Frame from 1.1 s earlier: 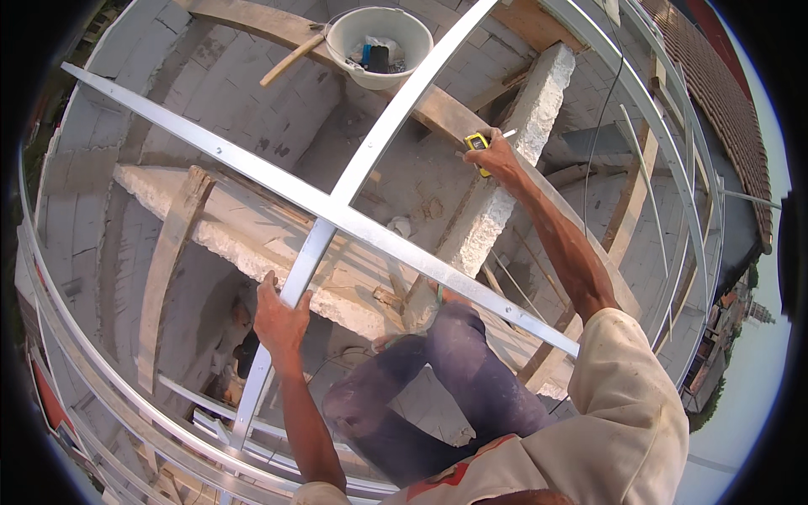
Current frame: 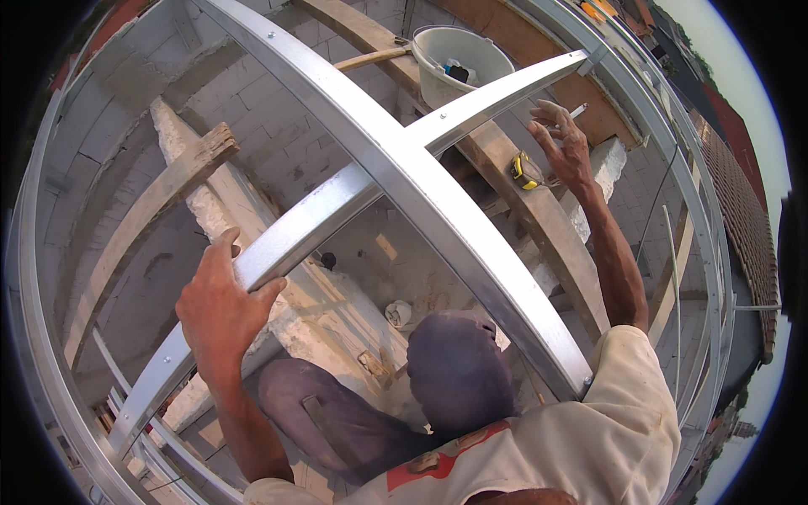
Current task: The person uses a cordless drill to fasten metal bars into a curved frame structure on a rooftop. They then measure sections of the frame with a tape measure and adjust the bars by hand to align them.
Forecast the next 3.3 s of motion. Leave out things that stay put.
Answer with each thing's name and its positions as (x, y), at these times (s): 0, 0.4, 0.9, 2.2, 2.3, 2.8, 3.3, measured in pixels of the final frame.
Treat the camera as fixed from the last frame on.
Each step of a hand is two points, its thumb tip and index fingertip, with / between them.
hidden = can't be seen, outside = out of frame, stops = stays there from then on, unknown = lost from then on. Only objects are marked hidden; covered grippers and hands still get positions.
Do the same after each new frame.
black rectangular plastic case: (457, 74) (457, 74) (462, 74) (179, 230) (184, 270) (109, 362) (120, 401)
white cigarette: (577, 112) (485, 26) hidden (210, 86) (191, 130) hidden hidden
left hand: (274, 285)/(234, 237) (275, 286)/(239, 254) (287, 282)/(254, 252) (203, 325)/(134, 246) (215, 345)/(145, 278) (138, 491)/(62, 427) (123, 483)/(86, 405)
right hand: (531, 130)/(540, 105) (479, 59)/(472, 44) (471, 87)/(460, 70) (193, 140)/(155, 119) (182, 197)/(147, 171) (138, 240)/(141, 184) (196, 194)/(197, 153)

